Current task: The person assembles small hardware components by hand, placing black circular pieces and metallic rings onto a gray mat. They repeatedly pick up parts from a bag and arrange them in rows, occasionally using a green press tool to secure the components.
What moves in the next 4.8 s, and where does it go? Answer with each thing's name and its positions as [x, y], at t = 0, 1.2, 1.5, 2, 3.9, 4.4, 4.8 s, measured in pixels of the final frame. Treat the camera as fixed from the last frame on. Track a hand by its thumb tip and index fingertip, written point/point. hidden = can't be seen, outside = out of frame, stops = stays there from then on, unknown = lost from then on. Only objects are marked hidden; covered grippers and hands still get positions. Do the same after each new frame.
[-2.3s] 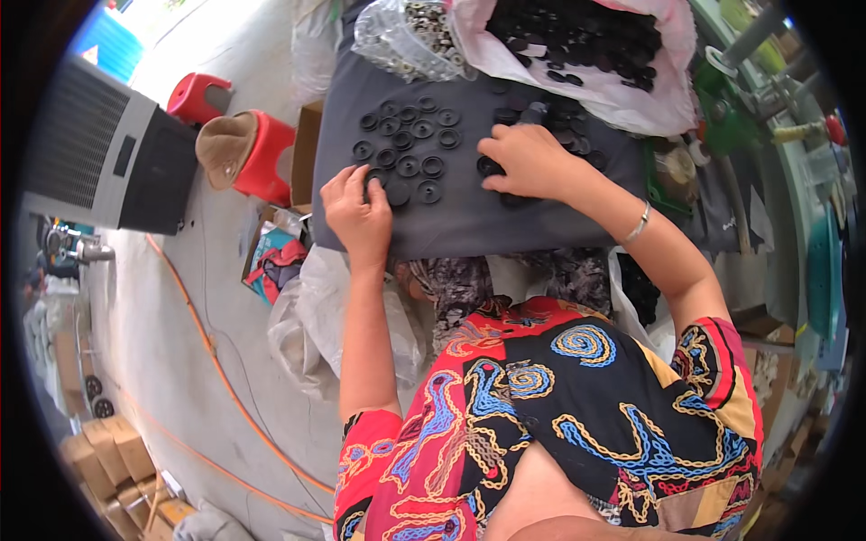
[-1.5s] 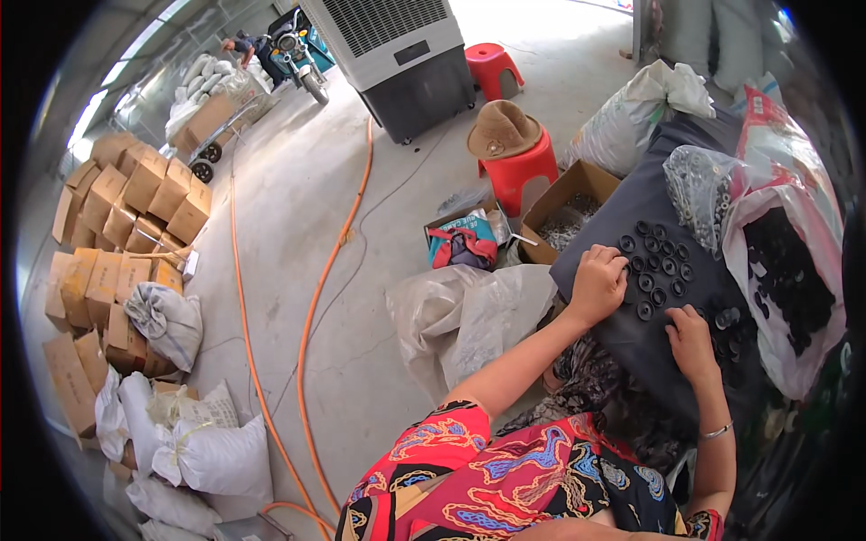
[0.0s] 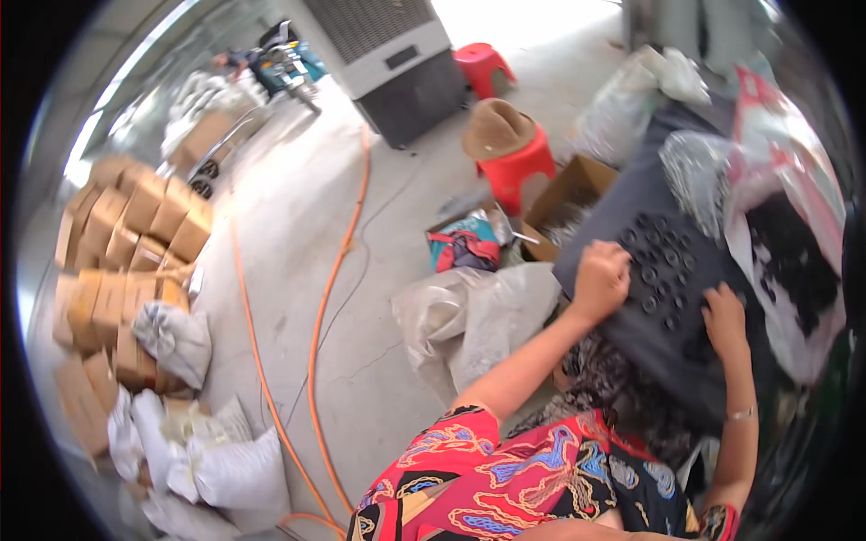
left hand: [624, 267]/[627, 257] [608, 259]/[613, 251] [607, 258]/[612, 251] [608, 262]/[613, 253] [607, 258]/[612, 252] [609, 260]/[614, 253] [621, 266]/[621, 263]
right hand: [708, 312]/[708, 298] [712, 296]/[716, 283] [714, 278]/[713, 268] [717, 258]/[714, 253] [706, 281]/[711, 280] [721, 259]/[720, 254] [724, 317]/[727, 295]

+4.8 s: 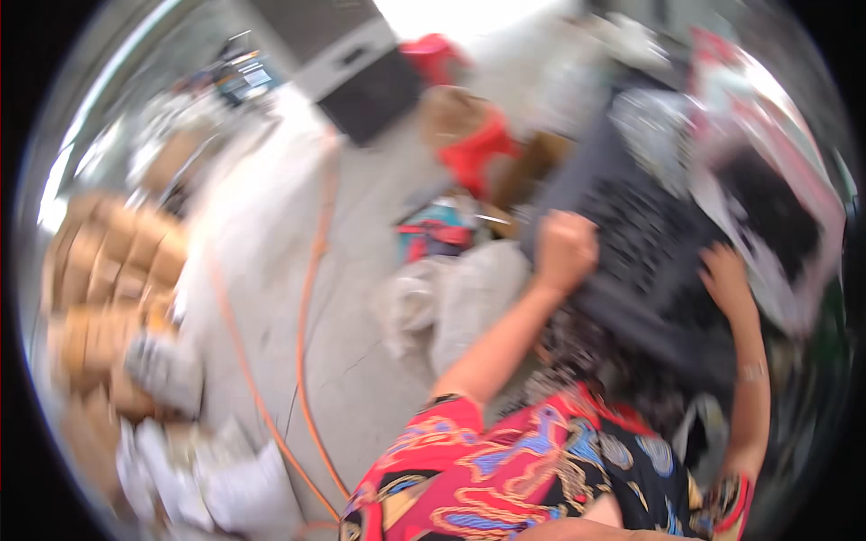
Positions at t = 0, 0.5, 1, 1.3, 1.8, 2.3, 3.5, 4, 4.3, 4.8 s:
black round cap: hidden hidden hidden hidden [670, 272] [657, 260] stops
black round cap: hidden hidden hidden hidden hidden hidden hidden [671, 279] [651, 285] [649, 283]
left hand: [585, 231]/[584, 229] [581, 231]/[583, 226] [570, 223]/[575, 216] stops
right hand: [701, 273]/[701, 250] [692, 252]/[692, 241] [678, 256]/[683, 251] [684, 255]/[688, 249] [668, 281]/[671, 267] [678, 279]/[682, 265] [664, 307]/[665, 289] [662, 285]/[668, 274] [655, 295]/[660, 290] [689, 299]/[690, 286]

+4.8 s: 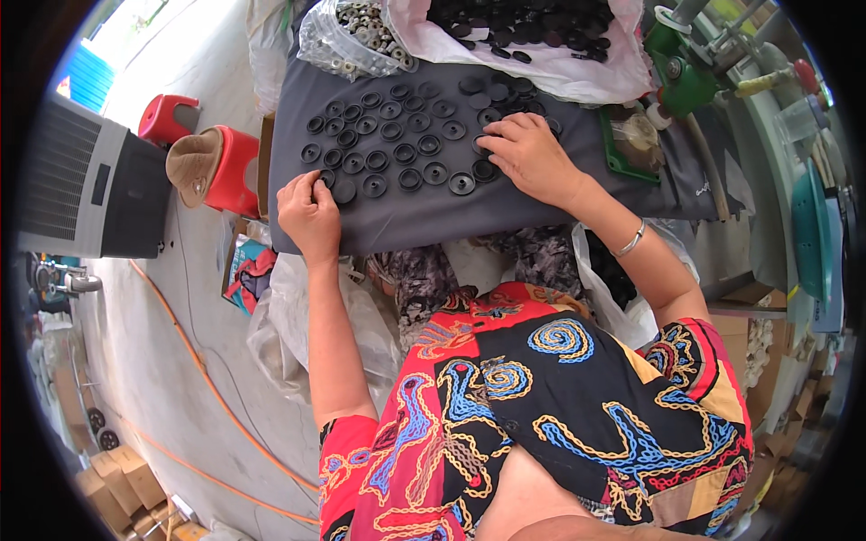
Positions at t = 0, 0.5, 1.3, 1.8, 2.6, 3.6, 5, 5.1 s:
left hand: [317, 182]/[317, 173] [317, 182]/[317, 173] [317, 183]/[317, 173] [316, 182]/[317, 172] [315, 185]/[316, 175] [302, 191]/[300, 179] stops
right hand: [494, 155]/[485, 143] [467, 157]/[465, 156] [482, 149]/[478, 137] [478, 105]/[482, 100] [469, 92]/[471, 83] [295, 119]/[299, 105] [513, 169]/[501, 148] [512, 168]/[499, 150]

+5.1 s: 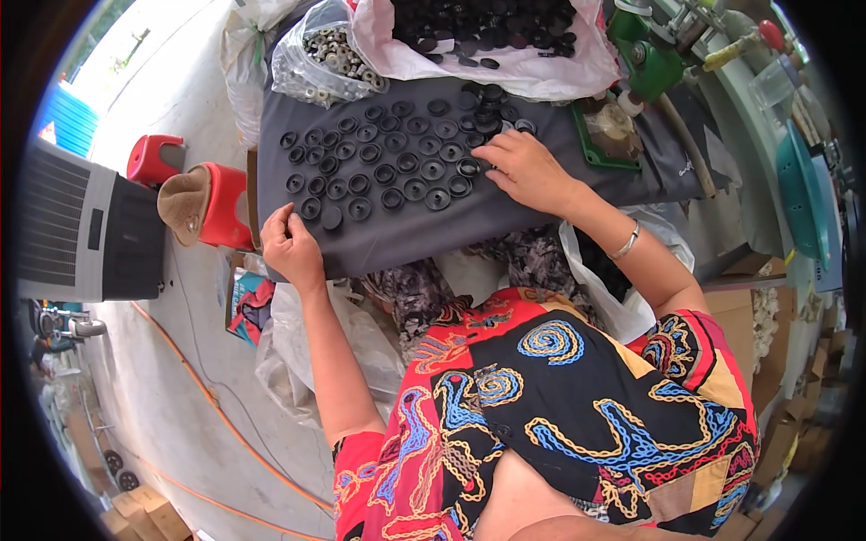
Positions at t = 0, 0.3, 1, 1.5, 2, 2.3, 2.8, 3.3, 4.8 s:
black round cap: [468, 166] [481, 175] stops
right hand: [491, 176]/[476, 159] [497, 180]/[486, 175] [493, 158]/[491, 148] [492, 155]/[496, 145] [489, 128]/[491, 123] [508, 119]/[512, 114] [494, 113]/[497, 108] [533, 148]/[534, 142] [501, 121]/[505, 114]

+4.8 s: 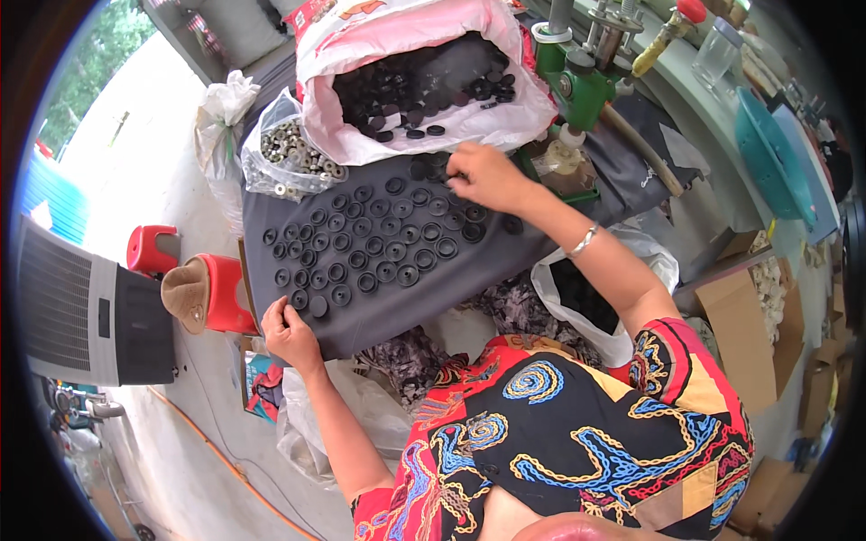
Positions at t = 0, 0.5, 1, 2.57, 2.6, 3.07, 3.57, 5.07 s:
right hand: [459, 184]/[462, 176] [507, 181]/[506, 177] [479, 207]/[480, 198] [405, 173]/[401, 170] [398, 171]/[394, 168] [419, 155]/[407, 152] [423, 169]/[419, 161] [444, 156]/[435, 150]

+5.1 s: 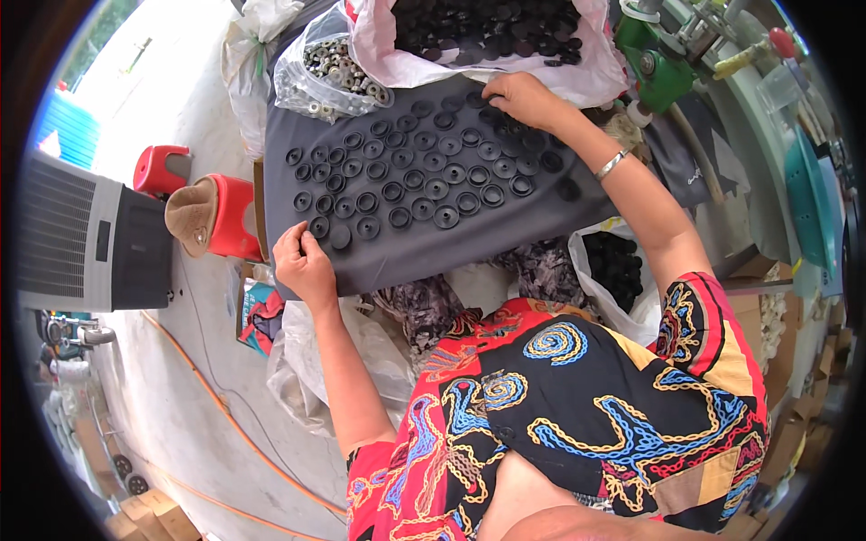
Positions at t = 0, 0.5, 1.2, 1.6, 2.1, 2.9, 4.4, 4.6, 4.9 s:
right hand: [493, 103]/[484, 95] [479, 116]/[466, 103] [491, 119]/[481, 99] [535, 115]/[530, 96] [519, 137]/[513, 127] [504, 119]/[493, 115] [536, 110]/[522, 104] [540, 116]/[523, 110] [544, 117]/[531, 110]

